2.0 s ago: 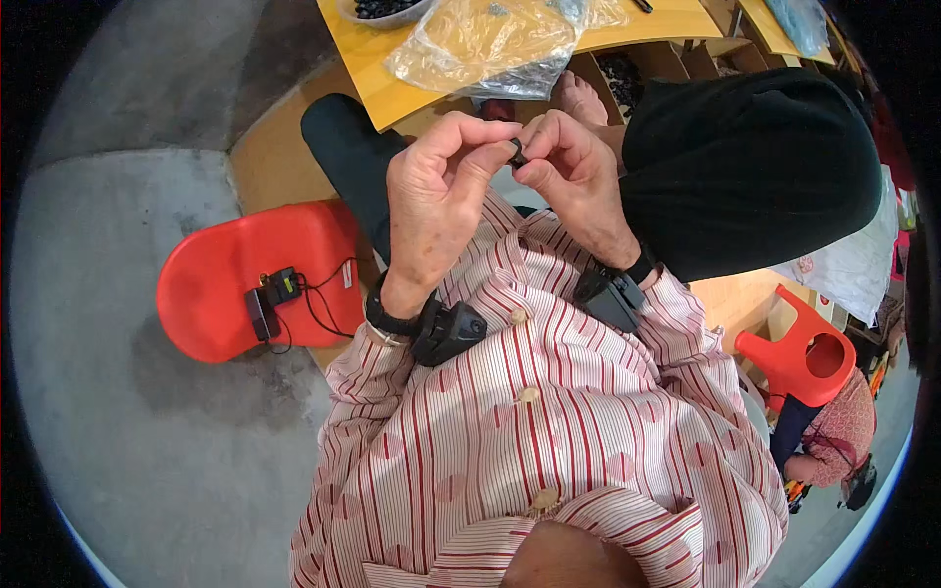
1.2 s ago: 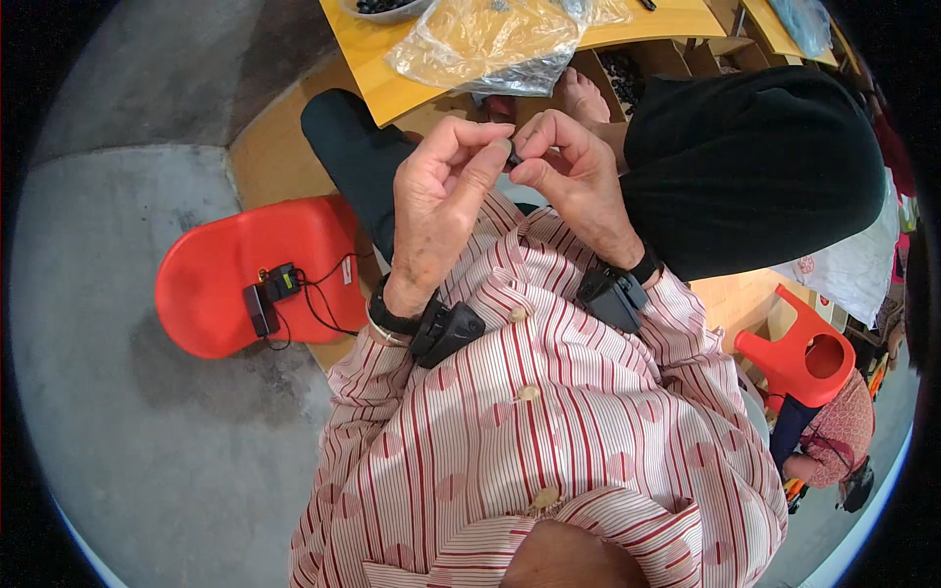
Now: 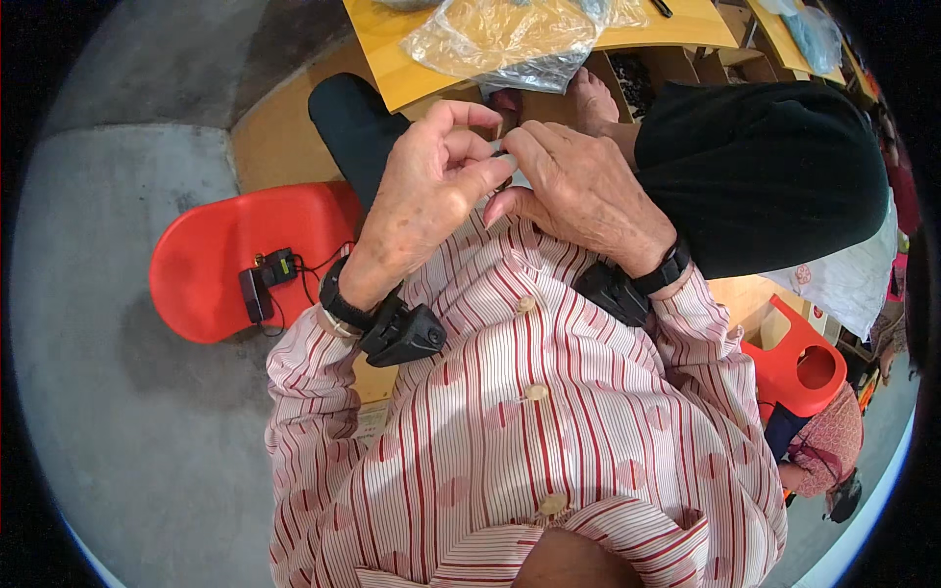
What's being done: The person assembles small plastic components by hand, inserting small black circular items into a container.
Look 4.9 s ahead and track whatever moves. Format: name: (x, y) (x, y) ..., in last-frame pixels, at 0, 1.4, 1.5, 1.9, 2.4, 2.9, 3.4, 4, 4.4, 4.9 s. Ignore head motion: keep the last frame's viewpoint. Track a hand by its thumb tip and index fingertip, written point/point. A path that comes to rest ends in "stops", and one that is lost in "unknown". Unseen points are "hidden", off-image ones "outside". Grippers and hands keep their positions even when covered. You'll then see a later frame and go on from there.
black round plastic cap: (500, 156) (535, 195) (532, 193) (526, 194) (539, 204) (552, 214) (544, 209) (549, 201) (542, 195) (530, 191)
left hand: (505, 167)/(492, 128) (534, 195)/(527, 157) (523, 199)/(525, 161) (521, 199)/(524, 164) (518, 211)/(532, 173) (542, 215)/(553, 180) (533, 206)/(544, 171) (538, 185)/(548, 162) (533, 217)/(535, 163) (527, 184)/(535, 160)
right hand: (491, 210)/(512, 147) (513, 226)/(542, 183) (516, 227)/(544, 189) (510, 230)/(538, 188) (508, 228)/(538, 200) (526, 229)/(541, 204) (520, 233)/(539, 198) (528, 231)/(546, 191) (523, 231)/(541, 188) (514, 225)/(541, 175)

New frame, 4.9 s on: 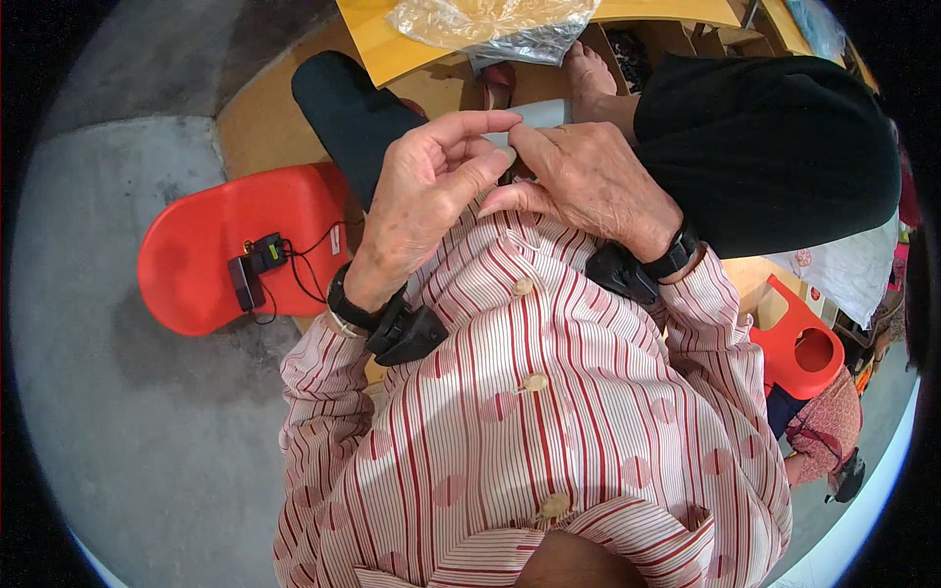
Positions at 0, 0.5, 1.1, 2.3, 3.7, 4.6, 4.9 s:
black round plastic cap: (509, 169) (498, 128) (500, 119) (496, 143) stops
left hand: (504, 161)/(513, 134) (493, 123)/(502, 106) (491, 123)/(497, 98) (489, 131)/(497, 120) (482, 132)/(499, 128) (486, 146)/(493, 147) (492, 148)/(497, 135)
right hand: (491, 208)/(522, 151) (495, 174)/(526, 151) (505, 154)/(518, 165) (494, 173)/(517, 160) (527, 150)/(522, 136) (538, 161)/(511, 155) (525, 156)/(520, 144)

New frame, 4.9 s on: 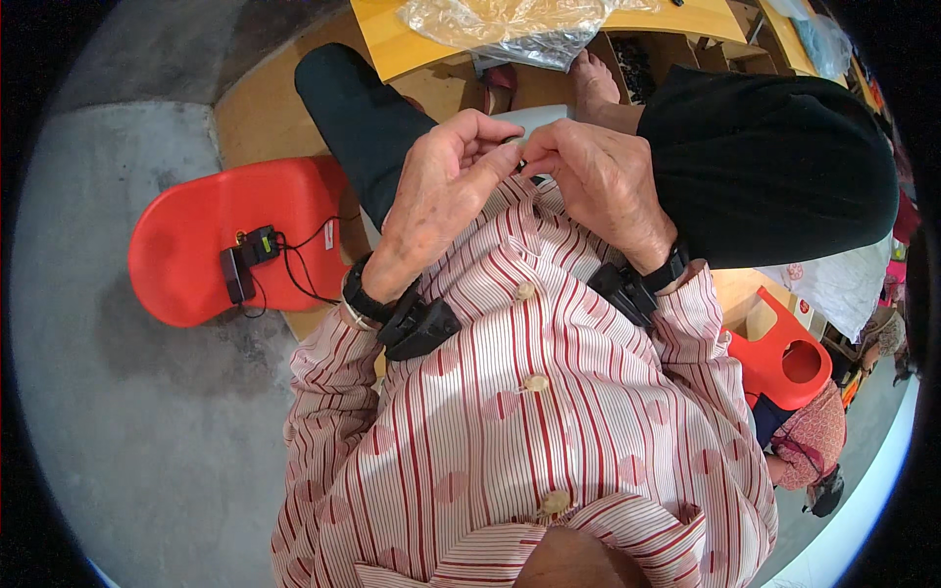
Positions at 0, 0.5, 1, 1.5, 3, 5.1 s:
black round plastic cap: (516, 153) (487, 131) (501, 131) (498, 111) (566, 133) (578, 208)
left hand: (512, 151)/(515, 140) (488, 133)/(492, 117) (502, 131)/(505, 114) (499, 110)/(505, 96) (572, 135)/(576, 117) (575, 203)/(577, 160)
right hand: (541, 160)/(539, 150) (556, 157)/(562, 148) (590, 188)/(590, 179) (670, 201)/(702, 193) (585, 202)/(580, 182) (556, 232)/(583, 193)

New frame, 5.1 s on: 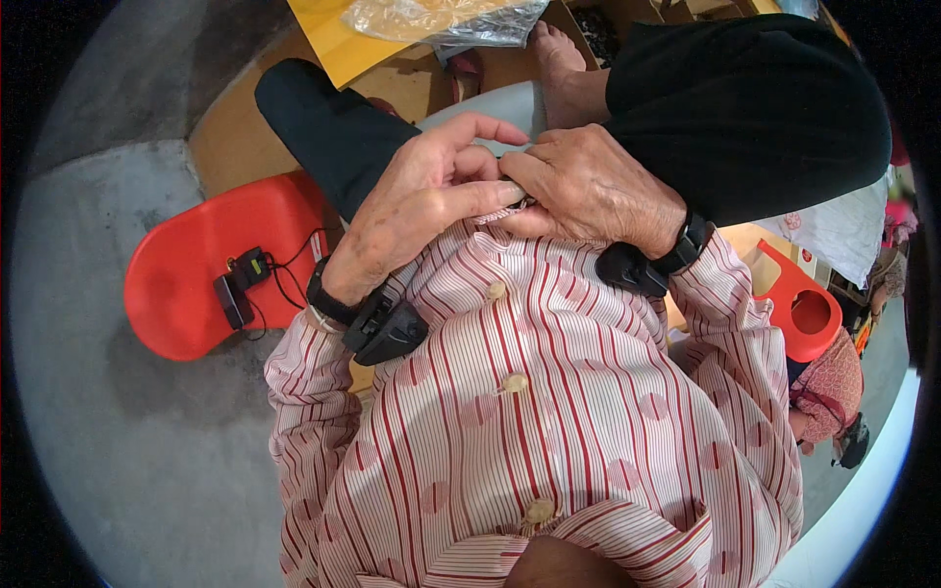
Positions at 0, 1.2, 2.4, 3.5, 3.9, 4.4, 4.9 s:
black round plastic cap: (518, 194) (523, 203) (481, 124) (488, 133) (499, 128) (493, 137) (468, 106)
left hand: (506, 190)/(511, 144) (514, 244)/(520, 175) (457, 119)/(474, 106) (464, 120)/(465, 116) (468, 116)/(470, 117) (472, 127)/(468, 128) (461, 91)/(468, 81)
right hand: (499, 223)/(524, 177) (498, 247)/(532, 198) (517, 142)/(526, 99) (503, 161)/(510, 113) (510, 156)/(509, 109) (505, 160)/(500, 121) (514, 137)/(516, 97)

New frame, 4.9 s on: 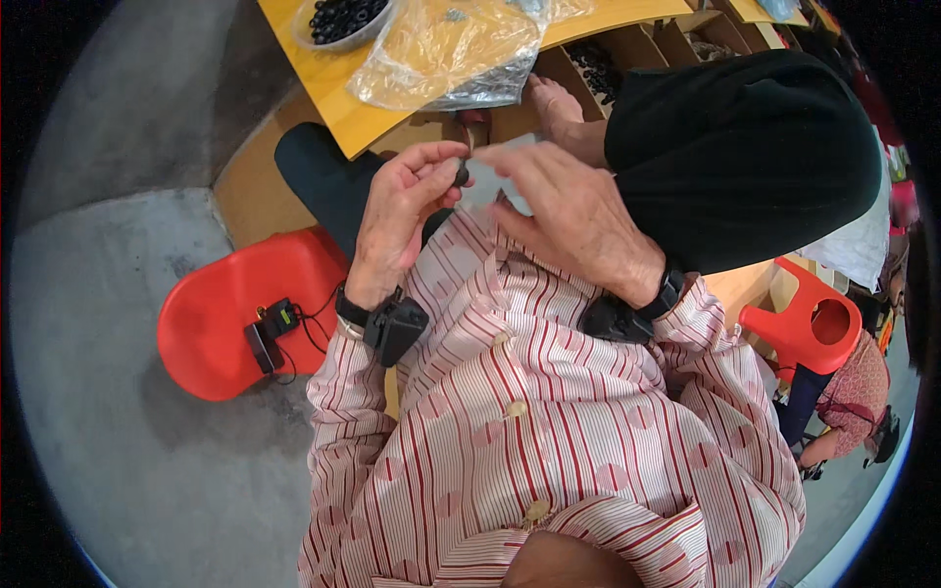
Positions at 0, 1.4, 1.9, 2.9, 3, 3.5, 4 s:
black round plastic cap: hidden hidden hidden (398, 72) (402, 83) (415, 103) (411, 134)
small silver metal insert: hidden hidden hidden hidden hidden outside (443, 105)
left hand: (452, 162)/(459, 148) (342, 38)/(338, 32) (373, 25)/(372, 9) (376, 86)/(388, 56) (378, 97)/(392, 63) (388, 120)/(412, 80) (383, 152)/(401, 118)
right hand: (500, 204)/(498, 168) (503, 229)/(520, 224) (445, 193)/(455, 183) (491, 19)/(492, 11) (494, 23)/(490, 11) outside (472, 91)/(443, 79)

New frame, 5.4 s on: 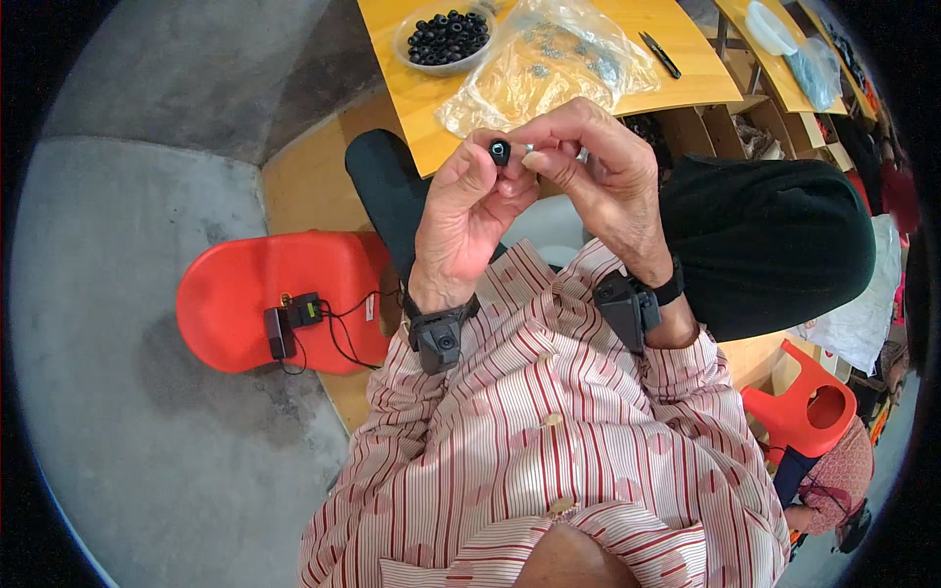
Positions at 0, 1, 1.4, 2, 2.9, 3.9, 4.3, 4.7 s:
black round plastic cap: (500, 151) (477, 164) (469, 153) (456, 154) (483, 160) (492, 164) (495, 166) (483, 159)
left hand: (467, 152)/(506, 146) (476, 171)/(477, 157) (479, 158)/(473, 148) (464, 159)/(456, 148) (493, 168)/(480, 152) (501, 168)/(486, 158) (499, 174)/(486, 159) (492, 167)/(477, 154)
right hand: (527, 161)/(518, 133) (506, 167)/(493, 152) (506, 95)/(502, 87) (469, 39)/(467, 36) (479, 43)/(477, 45) (473, 81)/(467, 72) (458, 64)/(461, 59) (452, 54)/(454, 53)

